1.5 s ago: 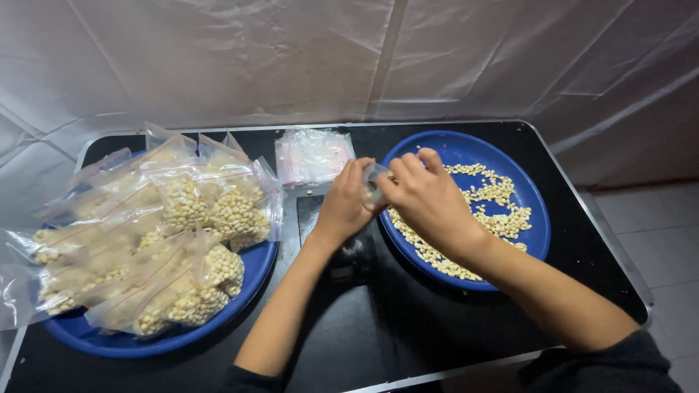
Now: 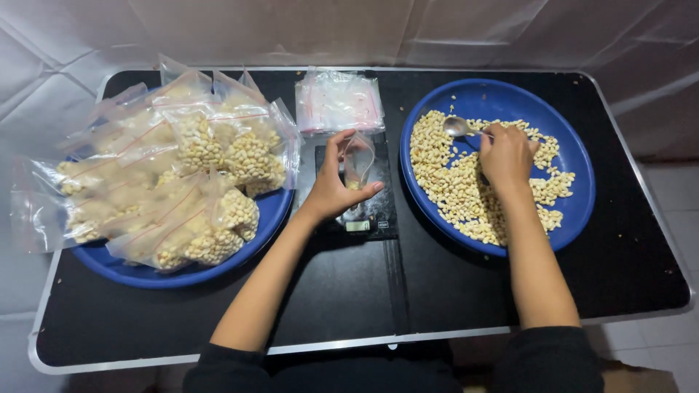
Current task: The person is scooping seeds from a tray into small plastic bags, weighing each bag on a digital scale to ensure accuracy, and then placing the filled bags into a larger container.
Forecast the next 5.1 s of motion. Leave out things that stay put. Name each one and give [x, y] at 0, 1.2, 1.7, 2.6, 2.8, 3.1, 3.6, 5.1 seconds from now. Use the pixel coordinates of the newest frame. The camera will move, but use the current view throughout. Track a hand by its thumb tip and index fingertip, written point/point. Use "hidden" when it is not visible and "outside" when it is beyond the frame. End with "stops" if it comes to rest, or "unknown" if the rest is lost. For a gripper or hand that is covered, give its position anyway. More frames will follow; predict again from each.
metal spoon: [470, 130] [475, 155] [482, 158] [467, 150] [440, 143] [400, 150] [403, 139] [456, 157]
small clear zip bag: [356, 164] [370, 170] [372, 168] [373, 169] [373, 170] [371, 169] [363, 171] [359, 172]
left hand: [383, 188]/[353, 132] [397, 179]/[371, 139] [398, 180]/[369, 137] [400, 180]/[372, 131] [400, 181]/[373, 131] [399, 182]/[372, 129] [390, 185]/[366, 135] [388, 193]/[360, 132]
right hand: [483, 138]/[487, 135] [492, 159]/[491, 159] [492, 161]/[496, 160] [482, 155]/[482, 150] [452, 147]/[451, 144] [410, 150]/[415, 148] [431, 141]/[428, 145] [462, 159]/[459, 154]

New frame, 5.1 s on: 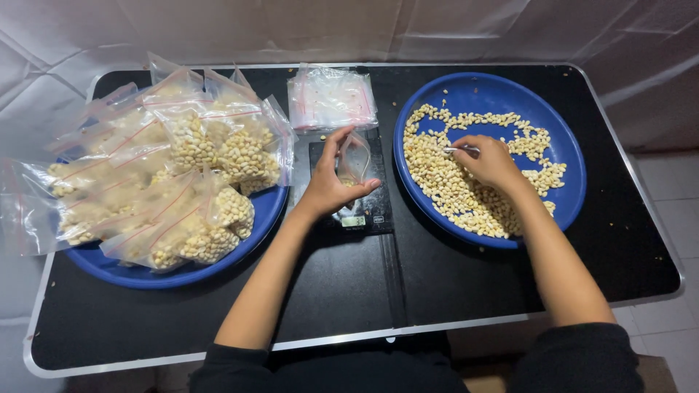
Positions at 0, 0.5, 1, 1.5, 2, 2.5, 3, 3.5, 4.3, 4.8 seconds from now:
metal spoon: [448, 150] [459, 146] [461, 143] [437, 136] [390, 144] [382, 143] [383, 143] stops
right hand: [454, 152]/[451, 147] [468, 147]/[467, 143] [474, 142]/[472, 138] [450, 144]/[446, 138] [403, 142]/[405, 139] [394, 141]/[399, 134] [399, 138]/[401, 133] [404, 136]/[406, 132] stops

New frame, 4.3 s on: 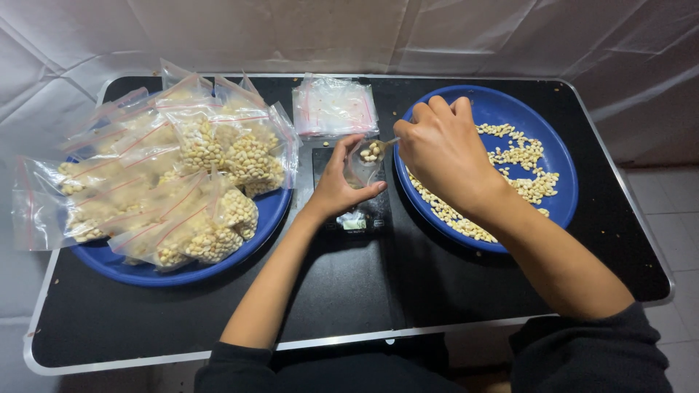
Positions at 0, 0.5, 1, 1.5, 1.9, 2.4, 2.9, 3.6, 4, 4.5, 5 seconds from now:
metal spoon: [390, 143] [390, 143] [404, 128] [503, 147] [503, 145] [447, 123] [443, 153] [430, 143] [394, 153] [383, 152] [476, 113]
left hand: [385, 188]/[361, 135] [385, 188]/[363, 135] [384, 192]/[362, 137] [383, 191]/[364, 138] [377, 190]/[354, 141] [375, 192]/[349, 142] [378, 193]/[353, 142] stops
right hand: [409, 142]/[409, 140] [409, 140]/[409, 141] [426, 132]/[430, 127] [522, 152]/[524, 149] [518, 152]/[519, 151] [458, 131]/[460, 127] [449, 154]/[449, 150] [448, 146]/[444, 140] [414, 152]/[416, 149] [410, 154]/[406, 158] [494, 123]/[497, 117]

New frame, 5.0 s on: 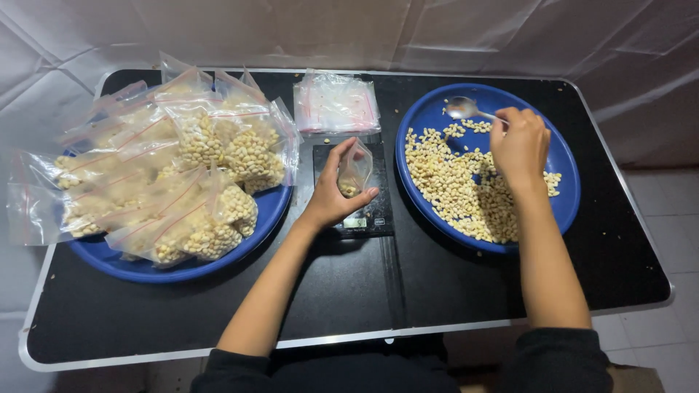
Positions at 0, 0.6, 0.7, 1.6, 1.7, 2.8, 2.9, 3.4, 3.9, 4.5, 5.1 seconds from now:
metal spoon: [478, 112] [514, 132] [505, 133] [450, 144] [450, 143] [393, 155] [392, 154] [392, 153] [393, 151] [397, 148] [401, 145]
left hand: [379, 194]/[355, 139] [379, 194]/[355, 141] [379, 193]/[355, 141] [379, 194]/[355, 139] [380, 194]/[355, 139] [383, 192]/[357, 140] [383, 192]/[357, 140] [384, 192]/[358, 141] [383, 193]/[358, 141] [384, 198]/[357, 141] [348, 173]/[351, 135]
right hand: [497, 123]/[499, 117] [531, 144]/[530, 140] [522, 144]/[521, 140] [470, 147]/[467, 142] [468, 148]/[466, 144] [413, 156]/[418, 154] [412, 156]/[415, 152] [412, 155]/[418, 153] [414, 152]/[421, 150] [419, 149]/[425, 146] [427, 148]/[428, 144]

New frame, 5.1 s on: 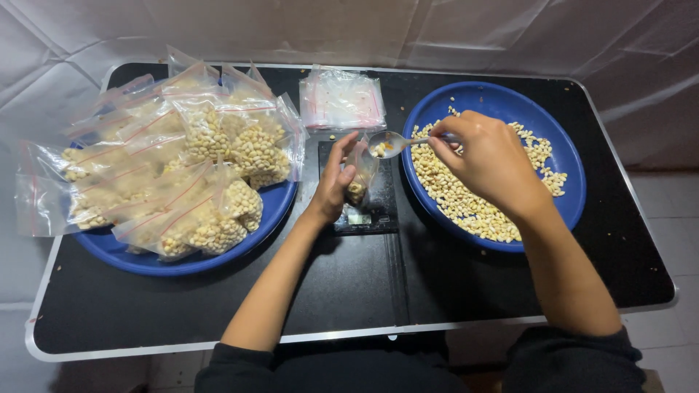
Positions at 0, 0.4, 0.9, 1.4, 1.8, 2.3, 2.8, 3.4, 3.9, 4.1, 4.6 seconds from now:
metal spoon: [407, 142] [393, 152] [499, 108] [462, 122] [446, 144] [446, 142] [400, 150] [408, 133] [489, 122] [514, 123] [530, 133]
left hand: [354, 169]/[357, 131] [349, 166]/[357, 131] [349, 166]/[356, 134] [354, 168]/[356, 132] [357, 171]/[356, 134] [382, 195]/[356, 135] [384, 187]/[357, 136] [387, 196]/[356, 135] [388, 202]/[357, 137] [393, 201]/[361, 136] [388, 194]/[362, 138]
right hand: [434, 144]/[435, 141] [425, 151]/[417, 152] [518, 117]/[520, 112] [477, 134]/[473, 127] [462, 150]/[459, 145] [466, 151]/[462, 144] [424, 157]/[423, 151] [443, 146]/[433, 139] [508, 132]/[512, 128] [531, 134]/[534, 131] [548, 148]/[544, 140]

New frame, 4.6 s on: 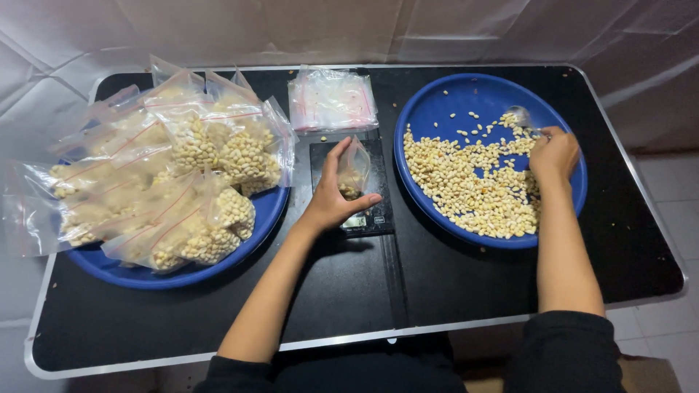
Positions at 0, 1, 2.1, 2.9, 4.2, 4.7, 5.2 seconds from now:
metal spoon: [528, 124] [453, 150] [387, 156] [389, 154] [503, 149] [470, 152] [466, 150]
left hand: [378, 198]/[350, 140] [382, 199]/[350, 139] [381, 189]/[351, 139] [362, 181]/[345, 137] [363, 191]/[350, 140] [362, 191]/[346, 139] [375, 198]/[349, 142]
right hand: [547, 139]/[542, 131] [471, 153]/[467, 149] [404, 158]/[410, 156] [405, 159]/[411, 156] [521, 156]/[518, 157] [485, 169]/[480, 158] [498, 148]/[486, 146]

